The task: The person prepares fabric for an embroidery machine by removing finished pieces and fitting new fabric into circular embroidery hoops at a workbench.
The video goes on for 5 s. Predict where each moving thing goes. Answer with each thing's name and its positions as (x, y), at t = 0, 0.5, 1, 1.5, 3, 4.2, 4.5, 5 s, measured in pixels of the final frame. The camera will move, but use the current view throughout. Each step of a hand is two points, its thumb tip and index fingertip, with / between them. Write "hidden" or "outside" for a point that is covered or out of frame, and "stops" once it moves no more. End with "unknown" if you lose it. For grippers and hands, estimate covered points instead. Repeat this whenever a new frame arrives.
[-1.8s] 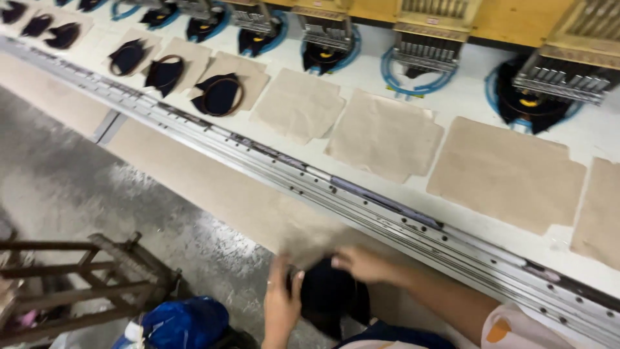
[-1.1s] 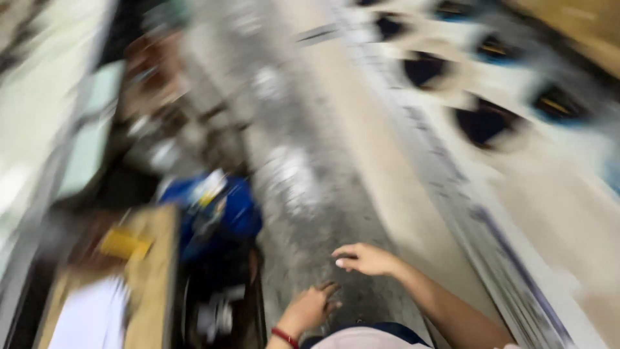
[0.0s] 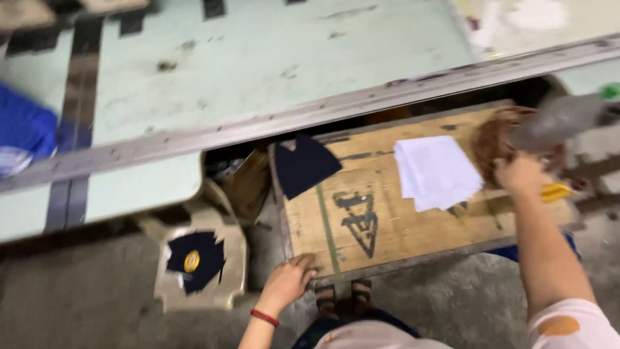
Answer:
left hand: (313, 272)/(314, 256) (318, 270)/(316, 255) (356, 234)/(338, 213) (336, 223)/(333, 219) (348, 226)/(330, 211) (370, 233)/(366, 228) (369, 242)/(365, 230) (368, 236)/(365, 232)
right hand: (497, 159)/(517, 161) (498, 157)/(509, 143) (532, 173)/(512, 145) (382, 197)/(379, 187) (381, 193)/(373, 181) (389, 187)/(382, 182) (387, 189)/(382, 182) (376, 200)/(380, 185)

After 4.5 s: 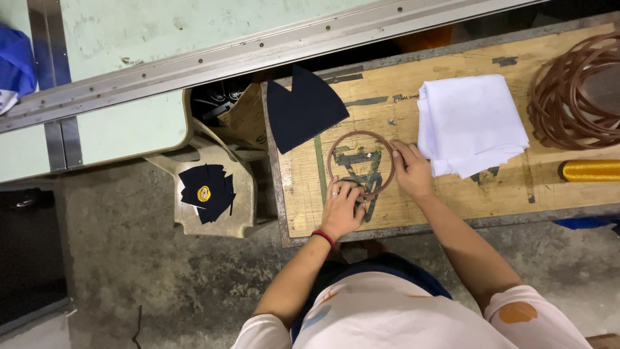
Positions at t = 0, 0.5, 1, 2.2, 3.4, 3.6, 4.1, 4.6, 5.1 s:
brown inner hoop ring: (360, 164) (361, 164) (361, 162) (442, 134) stops
notched navy fabric panel: (303, 110) (303, 110) (303, 110) (304, 110) (365, 173) (363, 174) stops
left hand: (366, 205)/(364, 192) (365, 198)/(363, 194) (363, 200)/(363, 189) (312, 137)/(312, 130) (329, 185)/(319, 178) (329, 175)/(317, 166) (329, 182)/(320, 176) (325, 178)/(317, 173) (326, 178)/(318, 173)
right hand: (393, 150)/(389, 140) (378, 160)/(387, 142) (385, 166)/(383, 143) (442, 157)/(444, 136) (391, 179)/(401, 163) (394, 177)/(401, 161) (388, 174)/(399, 152) (390, 176)/(399, 153) (423, 167)/(428, 152)

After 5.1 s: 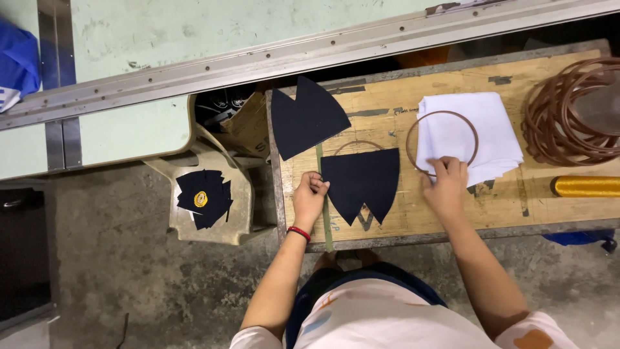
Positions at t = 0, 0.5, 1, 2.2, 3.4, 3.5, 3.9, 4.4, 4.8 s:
brown inner hoop ring: (443, 143) (363, 167) (360, 172) (360, 170) (359, 170) (359, 170) (363, 170) stops
left hand: (328, 184)/(320, 179) (329, 185)/(320, 179) (321, 178)/(315, 173) (353, 163)/(343, 144) (359, 160)/(347, 135) (359, 160)/(348, 135) (322, 161)/(315, 144) (310, 188)/(304, 181) (341, 162)/(329, 151)
right hand: (423, 176)/(428, 161) (382, 197)/(378, 199) (377, 179)/(376, 173) (368, 160)/(377, 140) (361, 161)/(372, 136) (361, 160)/(371, 135) (398, 156)/(403, 138) (410, 172)/(412, 162) (385, 164)/(395, 145)

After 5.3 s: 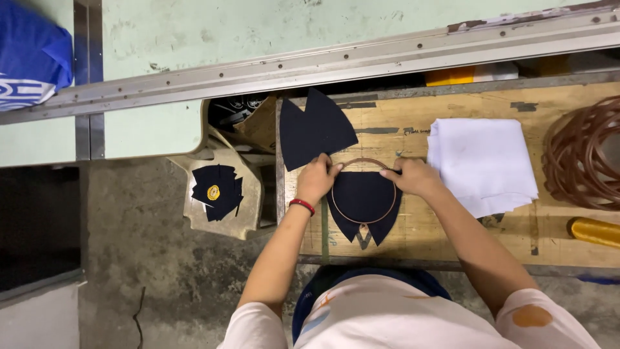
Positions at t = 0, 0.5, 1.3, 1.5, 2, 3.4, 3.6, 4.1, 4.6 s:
brown outer hoop ring: (364, 191) (363, 192) (363, 194) (362, 194) (377, 196) outside outside outside outside
brown inner hoop ring: (364, 191) (363, 192) (363, 196) (362, 196) (378, 199) outside outside outside outside
notched navy fabric panel: (364, 201) (363, 201) (363, 205) (362, 206) (377, 209) outside outside outside outside
left hand: (341, 167)/(330, 167) (346, 166)/(331, 164) (341, 176)/(339, 173) (339, 183)/(325, 173) (346, 185)/(343, 176) outside outside outside outside
right hand: (383, 174)/(396, 174) (379, 171)/(385, 177) (383, 182)/(391, 182) (383, 180)/(387, 171) (397, 191)/(406, 183) outside outside outside outside

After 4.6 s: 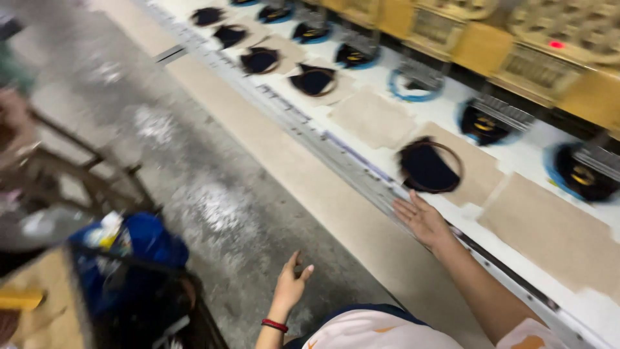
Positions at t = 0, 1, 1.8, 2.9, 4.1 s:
left hand: (311, 266)/(299, 250) outside outside outside outside
right hand: (411, 194)/(407, 194) outside outside outside outside

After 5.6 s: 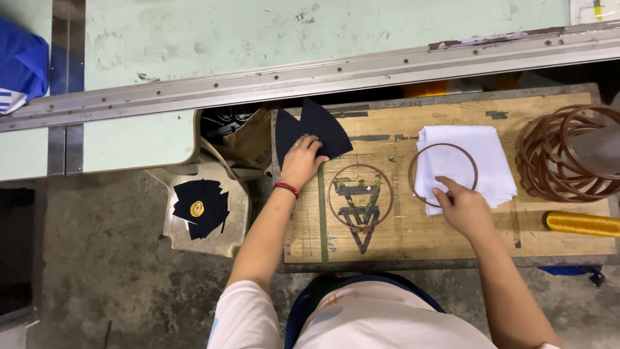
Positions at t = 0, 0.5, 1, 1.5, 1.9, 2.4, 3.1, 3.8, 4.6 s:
brown inner hoop ring: (443, 175) (442, 175) (441, 174) (442, 173) (442, 173) (442, 173) (442, 170) (360, 192) (355, 192)
notched navy fabric panel: (310, 135) (311, 135) (313, 135) (365, 245) (356, 206) stops
left hand: (327, 159)/(321, 147) (331, 160)/(326, 146) (310, 134)/(308, 129) (364, 232)/(361, 216) (332, 194)/(321, 178) (324, 196)/(315, 182) (328, 197)/(318, 184) (325, 194)/(317, 183) (338, 177)/(338, 166)
right hand: (436, 194)/(437, 182) (431, 207)/(431, 195) (428, 207)/(425, 194) (374, 236)/(372, 229) (385, 193)/(394, 189) (389, 195)/(395, 193) (422, 200)/(421, 194) (372, 224)/(371, 222) (367, 178)/(371, 163)

